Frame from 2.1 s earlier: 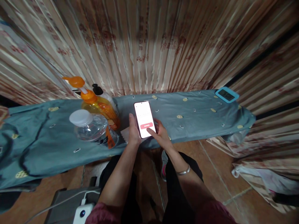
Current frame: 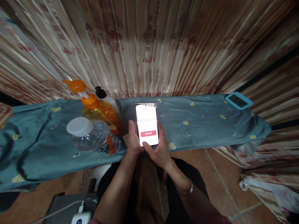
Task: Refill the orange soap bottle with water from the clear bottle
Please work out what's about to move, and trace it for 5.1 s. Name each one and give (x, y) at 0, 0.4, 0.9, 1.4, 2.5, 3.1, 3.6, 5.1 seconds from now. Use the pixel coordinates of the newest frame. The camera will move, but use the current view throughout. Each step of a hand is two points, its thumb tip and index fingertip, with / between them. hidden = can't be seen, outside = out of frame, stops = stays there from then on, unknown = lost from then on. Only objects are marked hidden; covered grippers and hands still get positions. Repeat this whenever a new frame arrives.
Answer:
black smartphone: (147, 125) (147, 125) (147, 125) (147, 125) (148, 126) (149, 124) (152, 126) (218, 123)
left hand: (129, 118)/(144, 119) (129, 118)/(143, 119) (128, 118)/(143, 118) (129, 118)/(143, 118) (129, 118)/(144, 118) (132, 118)/(147, 114) (135, 119)/(150, 115) (142, 122)/(153, 120)
right hand: (144, 143)/(157, 122) (144, 143)/(157, 122) (144, 143)/(158, 123) (143, 143)/(158, 123) (145, 142)/(158, 122) (145, 143)/(161, 123) (148, 142)/(163, 125) (215, 128)/(219, 129)

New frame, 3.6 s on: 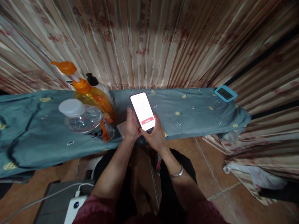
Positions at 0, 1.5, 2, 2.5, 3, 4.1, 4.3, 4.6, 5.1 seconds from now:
black smartphone: (143, 112) (204, 113) (213, 110) (215, 109) stops
white bottle cap: (72, 108) (72, 108) (72, 108) (72, 108) (72, 108) (72, 108) (73, 106) (74, 105) (79, 107)
left hand: (127, 106)/(142, 104) (134, 109)/(145, 109) (137, 110)/(147, 111) (136, 111)/(146, 112) (148, 119)/(147, 117) (107, 135)/(55, 127) (109, 129)/(79, 116) (107, 124)/(78, 117) unknown
right hand: (140, 129)/(155, 114) (203, 118)/(207, 119) (210, 115)/(216, 116) (212, 114)/(221, 113) (165, 107)/(173, 97) (141, 115)/(144, 107) (142, 117)/(145, 108) stops

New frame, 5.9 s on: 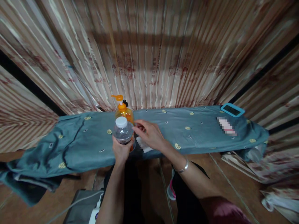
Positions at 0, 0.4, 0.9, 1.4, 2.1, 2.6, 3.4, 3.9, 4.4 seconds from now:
white bottle cap: (121, 122) (118, 120) (118, 116) (118, 112) (165, 129) hidden hidden (166, 130) (166, 130)
orange soap bottle: (126, 115) (126, 115) (126, 115) (126, 115) (126, 115) (126, 115) (134, 116) (149, 126) (150, 123)
orange pump dispenser with tube: (122, 107) (122, 107) (122, 107) (122, 107) (122, 107) (122, 107) (134, 100) (153, 109) (156, 111)
left hand: (133, 138)/(119, 131) (133, 137)/(121, 131) (133, 137)/(121, 130) (134, 137)/(120, 130) (133, 138)/(117, 131) (133, 139)/(115, 131) (132, 138)/(120, 132) (130, 150)/(112, 142) (159, 131)/(143, 115)
right hand: (133, 129)/(134, 123) (111, 123)/(122, 121) (117, 126)/(116, 122) (122, 116)/(115, 112) (164, 128)/(166, 128) (142, 118)/(144, 111) (130, 104)/(135, 104) (151, 113)/(153, 111) (152, 116)/(153, 114)

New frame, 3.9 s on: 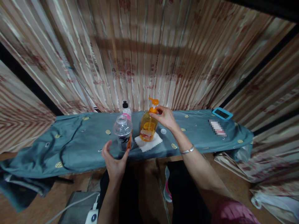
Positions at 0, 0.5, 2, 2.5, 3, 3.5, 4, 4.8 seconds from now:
orange soap bottle: (148, 126) (152, 121) (153, 125) (153, 126) (153, 126) (153, 125) (154, 125) (156, 127)
orange pump dispenser with tube: (153, 110) (155, 112) (157, 111) (156, 112) (156, 111) (157, 110) (166, 103) (184, 95)
left hand: (130, 149)/(113, 141) (157, 130)/(143, 116) (158, 132)/(150, 124) (158, 132)/(150, 124) (158, 132)/(150, 123) (158, 132)/(150, 123) (158, 133)/(151, 124) (160, 134)/(152, 124)
right hand: (150, 114)/(152, 112) (152, 116)/(153, 114) (152, 118)/(155, 109) (152, 117)/(157, 111) (153, 116)/(155, 113) (154, 116)/(155, 112) (164, 110)/(165, 102) (181, 99)/(184, 92)

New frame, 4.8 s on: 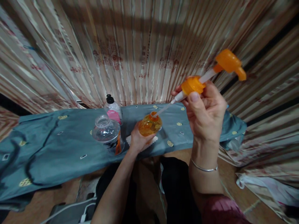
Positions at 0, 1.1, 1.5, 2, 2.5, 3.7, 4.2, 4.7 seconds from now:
clear water bottle with orange label: (108, 134) (108, 134) (108, 134) (108, 134) (108, 134) hidden (141, 152) (179, 150)
orange soap bottle: (150, 126) (150, 126) (149, 125) (149, 124) (148, 126) (156, 131) stops
orange pump dispenser with tube: (192, 86) outside (202, 121) (175, 121) stops
left hand: (154, 134)/(145, 122) (154, 133)/(145, 122) (151, 132)/(142, 122) (151, 133)/(141, 122) (152, 135)/(138, 120) unknown
right hand: (185, 93)/(191, 81) outside (200, 120)/(201, 121) (174, 123)/(177, 122) (169, 126)/(174, 118) (136, 169)/(135, 167) (172, 162)/(150, 155) (194, 165)/(176, 157)

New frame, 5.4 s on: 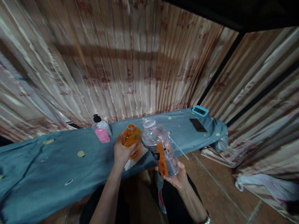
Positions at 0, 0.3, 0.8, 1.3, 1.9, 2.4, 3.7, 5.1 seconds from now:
clear water bottle with orange label: (160, 148) (158, 151) (155, 152) (158, 154) (162, 156) (163, 157) (162, 160) (164, 159)
left hand: (137, 141)/(128, 132) (135, 142)/(126, 133) (135, 144)/(125, 134) (137, 144)/(126, 134) (137, 144)/(127, 134) (137, 144)/(128, 134) (136, 142)/(128, 136) (139, 142)/(134, 130)
right hand: (176, 162)/(163, 157) (173, 162)/(164, 159) (170, 163)/(162, 158) (174, 166)/(167, 160) (181, 170)/(172, 162) (184, 174)/(177, 166) (181, 180)/(173, 170) (185, 178)/(176, 172)

